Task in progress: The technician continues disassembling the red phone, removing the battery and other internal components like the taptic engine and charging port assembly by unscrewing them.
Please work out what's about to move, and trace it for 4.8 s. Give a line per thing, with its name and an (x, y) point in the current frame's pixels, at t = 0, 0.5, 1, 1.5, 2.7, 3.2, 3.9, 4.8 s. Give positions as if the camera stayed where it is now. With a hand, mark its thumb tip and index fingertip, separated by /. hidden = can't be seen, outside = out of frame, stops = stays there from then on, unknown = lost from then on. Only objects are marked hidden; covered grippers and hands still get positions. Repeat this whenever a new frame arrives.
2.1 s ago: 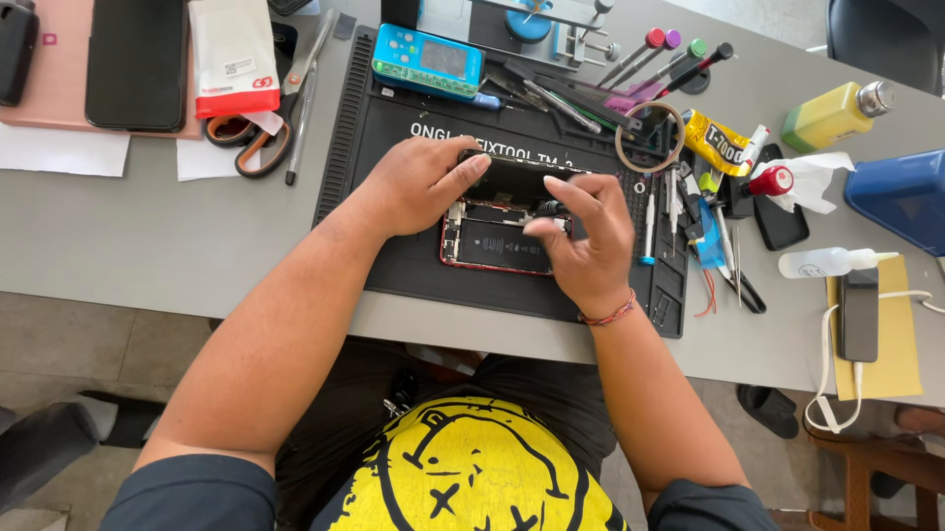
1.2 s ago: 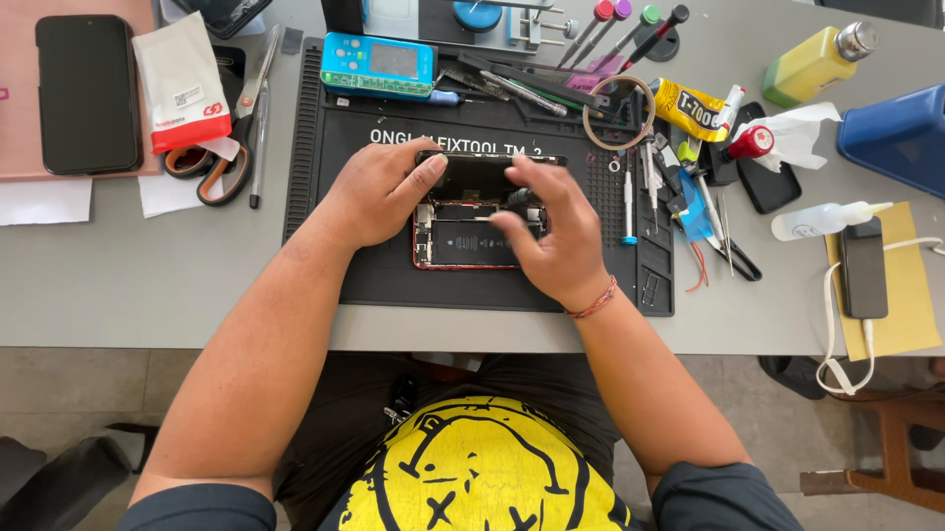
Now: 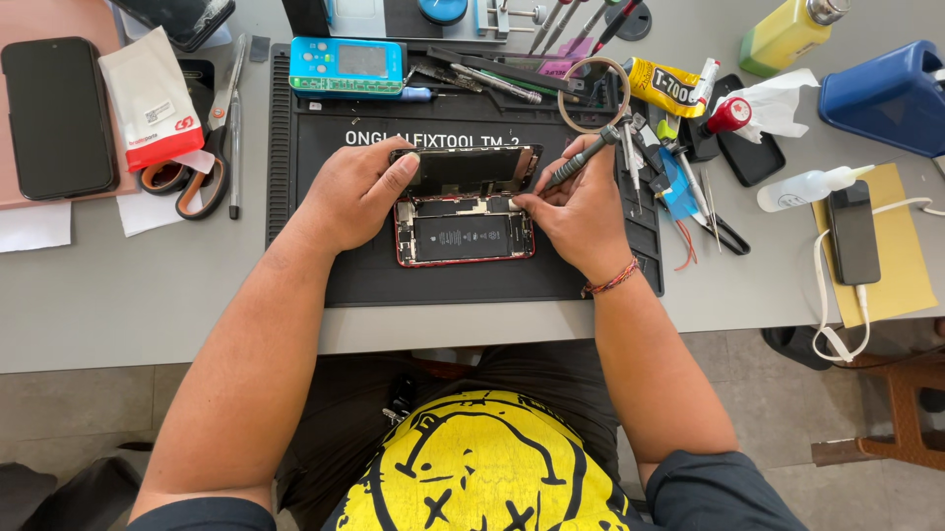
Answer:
dark grey precision screwdriver: (576, 161) (501, 218) (483, 241) (477, 254) (659, 139) (645, 179) (649, 182) (609, 187)
silver screwdriver with blue cap: (609, 190) (609, 190) (609, 190) (609, 190) (609, 190) (609, 190) (609, 190) (642, 191)
left hand: (404, 148)/(411, 166) (403, 150)/(413, 162) (406, 150)/(411, 169) (407, 145)/(413, 168) (412, 164)/(427, 160) (417, 174)/(425, 166) (410, 171)/(422, 177) (413, 166)/(419, 174)
right hand: (520, 194)/(567, 153) (512, 210)/(504, 213) (492, 209)/(492, 217) (490, 214)/(489, 221) (672, 97)/(632, 119) (631, 179)/(652, 163) (644, 198)/(652, 192) (670, 198)/(671, 189)

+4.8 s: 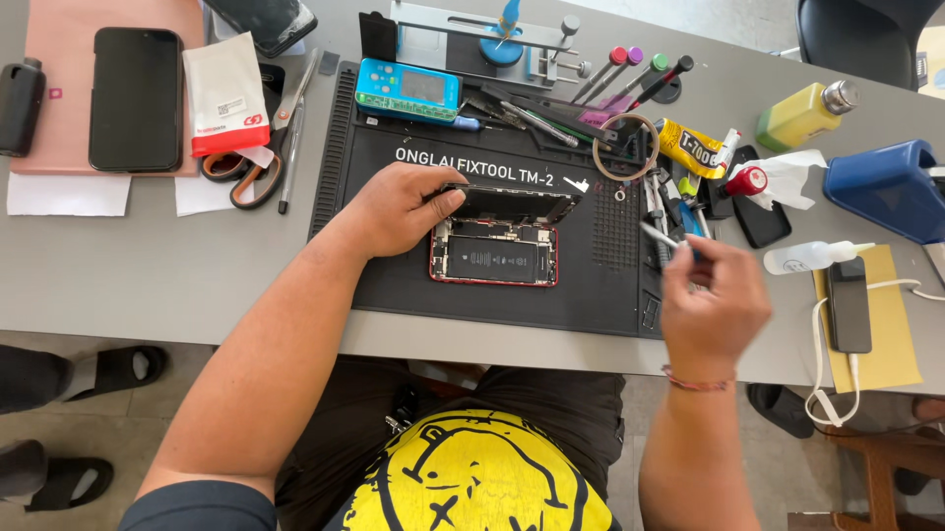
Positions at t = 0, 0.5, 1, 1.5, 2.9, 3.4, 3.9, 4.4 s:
black phone display assembly: (511, 204) (507, 206) (523, 197) (526, 199) (536, 195) (527, 199) (490, 202) (507, 198)
silver screwdriver with blue cap: (666, 239) (604, 272) (484, 208) (485, 211) (476, 214) (462, 217) (532, 205) (622, 211)
right hand: (691, 248)/(693, 241) (585, 277)/(625, 240) (471, 209)/(485, 181) (471, 212)/(481, 185) (461, 214)/(451, 187) (466, 219)/(458, 178) (508, 219)/(570, 143) (578, 217)/(617, 202)

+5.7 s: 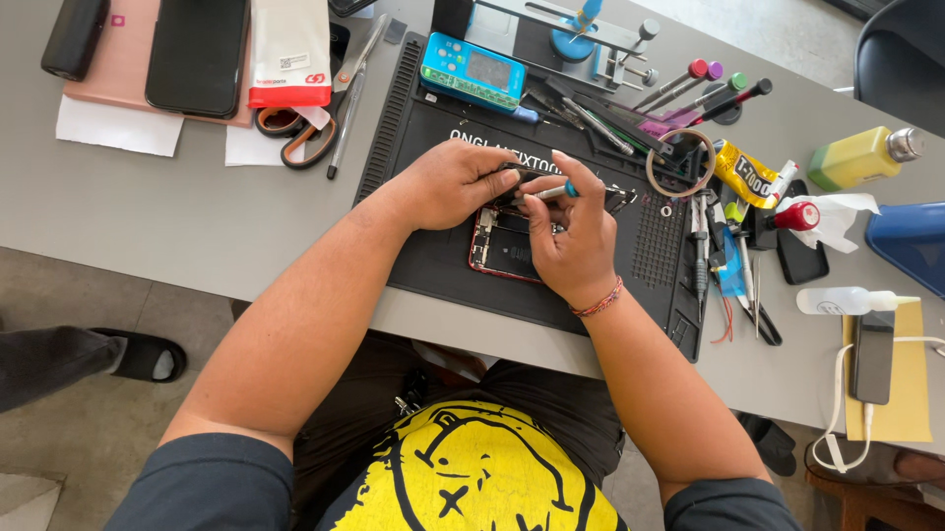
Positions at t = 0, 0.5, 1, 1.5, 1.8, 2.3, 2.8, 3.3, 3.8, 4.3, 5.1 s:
black phone display assembly: (549, 189) (560, 191) (572, 191) (542, 190) (551, 184) (581, 196) (550, 194) (560, 198) stops
silver screwdriver with blue cap: (549, 193) (538, 197) (528, 202) (537, 206) (535, 201) (541, 204) (574, 195) (683, 229) (684, 232) (668, 222) (642, 266)
right hand: (537, 198)/(565, 153) (526, 200)/(548, 156) (515, 200)/(517, 166) (517, 204)/(532, 168) (528, 201)/(536, 162) (528, 204)/(537, 164) (575, 196)/(623, 144) (706, 226)/(698, 214) (639, 231)/(652, 223) (601, 230)/(657, 210) (633, 258)/(616, 267)

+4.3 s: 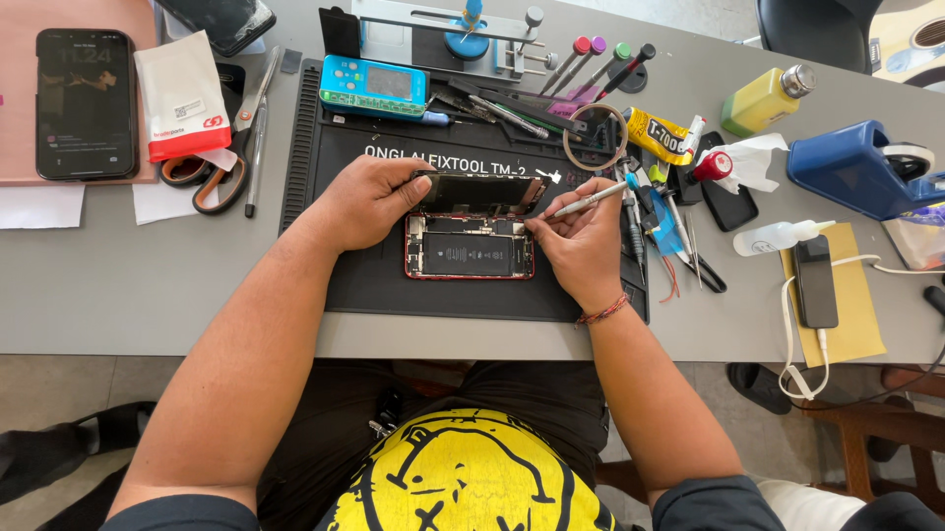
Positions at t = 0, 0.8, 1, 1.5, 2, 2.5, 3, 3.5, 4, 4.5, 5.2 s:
silver screwdriver with blue cap: (591, 199) (568, 247) (489, 280) (443, 244) (436, 241) (436, 294) (431, 284) (439, 286) (443, 285) (480, 277) (474, 271)
thin metal connector cover: hidden hidden hidden hidden hidden hidden hidden hidden hidden (443, 259) (519, 203)
right hand: (531, 218)/(578, 190) (558, 241)/(544, 253) (478, 254)/(463, 255) (432, 233)/(436, 227) (431, 235)/(436, 223) (441, 269)/(425, 256) (436, 262)/(425, 255) (437, 262)/(428, 258) (446, 258)/(435, 254) (467, 259)/(463, 252) (476, 277)/(476, 266)

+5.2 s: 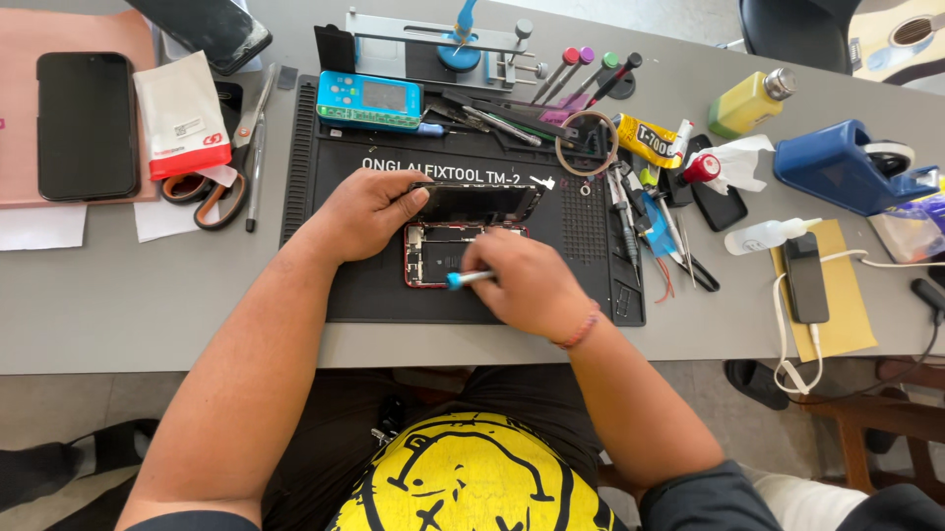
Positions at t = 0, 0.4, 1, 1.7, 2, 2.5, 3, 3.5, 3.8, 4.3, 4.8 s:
silver screwdriver with blue cap: (472, 277) (569, 169) (615, 151) (503, 239) (517, 268) (520, 343) (514, 320) (495, 236) (495, 242) (482, 234) (561, 253)
thin metal connector cover: (514, 210) (549, 183) stops
right hand: (475, 283)/(475, 273) (555, 183)/(559, 181) (592, 142)/(591, 173) (498, 248)/(497, 241) (523, 256)/(499, 238) (531, 326)/(506, 311) (525, 315)/(511, 304) (491, 244)/(490, 239) (492, 245)/(492, 243) (487, 244)/(494, 239) (531, 261)/(510, 236)

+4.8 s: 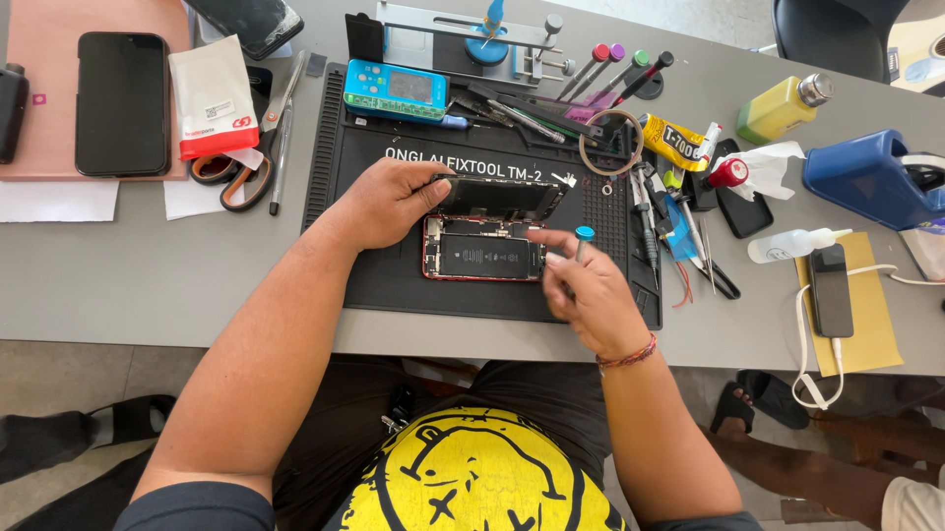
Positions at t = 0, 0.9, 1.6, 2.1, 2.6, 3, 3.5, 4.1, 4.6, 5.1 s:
black phone display assembly: (498, 198) (498, 197) (496, 198) (498, 194) (499, 195) (500, 195) (503, 197) (475, 163) (458, 222) (489, 197)
silver screwdriver with blue cap: (580, 252) (565, 256) (570, 257) (471, 267) (471, 269) (462, 268) (440, 282) (558, 310) (554, 246) (546, 255)
left hand: (444, 177)/(458, 192) (446, 178)/(459, 189) (446, 181)/(458, 191) (447, 184)/(451, 194) (443, 181)/(460, 185) (445, 181)/(461, 182) (444, 181)/(459, 182) (422, 138)/(435, 155) (425, 138)/(426, 174) (454, 202)/(467, 163)
right hand: (549, 259)/(529, 233) (553, 245)/(509, 232) (550, 248)/(523, 220) (491, 240)/(445, 229) (493, 247)/(447, 231) (487, 246)/(449, 231) (459, 254)/(442, 248) (561, 285)/(536, 282) (508, 257)/(503, 256) (492, 263)/(493, 258)

